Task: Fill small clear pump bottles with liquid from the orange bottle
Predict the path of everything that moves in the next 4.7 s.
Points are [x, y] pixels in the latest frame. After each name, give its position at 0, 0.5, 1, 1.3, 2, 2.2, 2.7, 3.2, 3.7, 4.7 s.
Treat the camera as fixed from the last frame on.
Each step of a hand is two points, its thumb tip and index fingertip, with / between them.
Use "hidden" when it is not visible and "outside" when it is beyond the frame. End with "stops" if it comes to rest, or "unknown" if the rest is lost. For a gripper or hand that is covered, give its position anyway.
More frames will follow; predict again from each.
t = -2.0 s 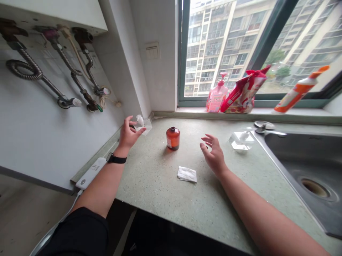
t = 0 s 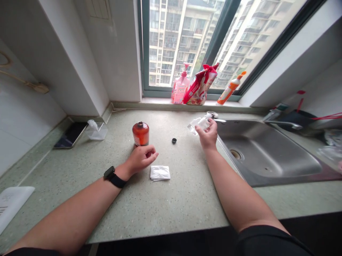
clear square bottle: [199, 126] [164, 146] [160, 149] stops
white pump head with tube: [205, 121] [165, 139] [162, 144] [163, 144] [162, 144] [162, 145] [163, 143] [163, 142] [163, 142] [171, 138]
left hand: [157, 155]/[151, 159] [160, 158]/[154, 135] [162, 159]/[158, 141] [162, 157]/[161, 143] [161, 157]/[159, 138] stops
right hand: [195, 127]/[207, 119] [163, 153]/[165, 136] [162, 157]/[160, 140] [157, 150]/[160, 147] [160, 149]/[159, 143] [164, 148]/[164, 145] [163, 148]/[163, 139] [161, 150]/[160, 138] [158, 151]/[158, 141] [169, 142]/[167, 137]

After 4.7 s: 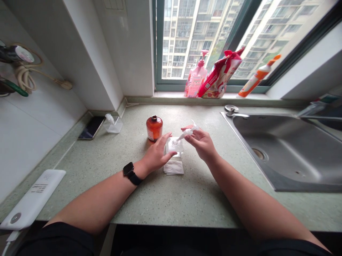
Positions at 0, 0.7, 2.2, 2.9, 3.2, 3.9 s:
white pump head with tube: [187, 132] [193, 133] [205, 134] [205, 138] stops
right hand: [184, 137]/[181, 132] [189, 138]/[186, 130] [202, 138]/[202, 134] [201, 139]/[201, 135] [201, 135]/[201, 135] [199, 133]/[200, 132]

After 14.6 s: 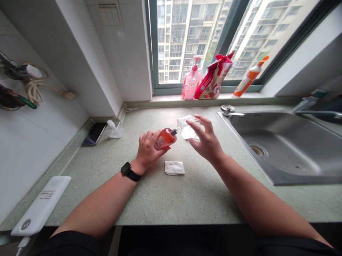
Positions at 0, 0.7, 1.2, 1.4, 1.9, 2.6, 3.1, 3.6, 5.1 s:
right hand: [191, 136]/[187, 120] [184, 138]/[187, 120] [183, 138]/[197, 115] [183, 138]/[200, 114] [183, 139]/[202, 114] [182, 139]/[203, 115] [182, 140]/[203, 115] [183, 140]/[197, 119] [184, 139]/[200, 118]

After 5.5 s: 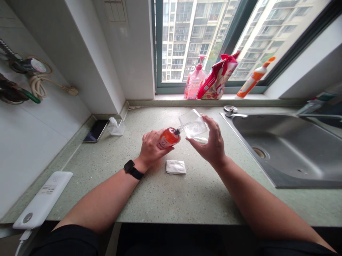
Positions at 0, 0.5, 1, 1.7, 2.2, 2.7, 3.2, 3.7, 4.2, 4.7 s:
clear square bottle: [193, 124] [193, 125] [191, 124] [185, 120] [180, 115] [179, 115] [180, 116] [181, 118] [179, 119] [176, 119]
orange bottle: [169, 138] [170, 138] [168, 137] [166, 135] [163, 133] [163, 133] [166, 134] [167, 135] stops
left hand: [174, 149]/[166, 130] [174, 149]/[166, 130] [173, 147]/[165, 129] [172, 145]/[163, 128] [170, 141]/[160, 126] [170, 141]/[160, 126] [172, 143]/[162, 128] [172, 144]/[164, 129] stops
right hand: [187, 138]/[205, 117] [187, 137]/[203, 117] [185, 135]/[199, 113] [182, 132]/[191, 108] [179, 127]/[182, 104] [179, 126]/[181, 102] [181, 127]/[181, 103] [182, 129]/[182, 104] [180, 131]/[180, 104] [180, 131]/[176, 106]

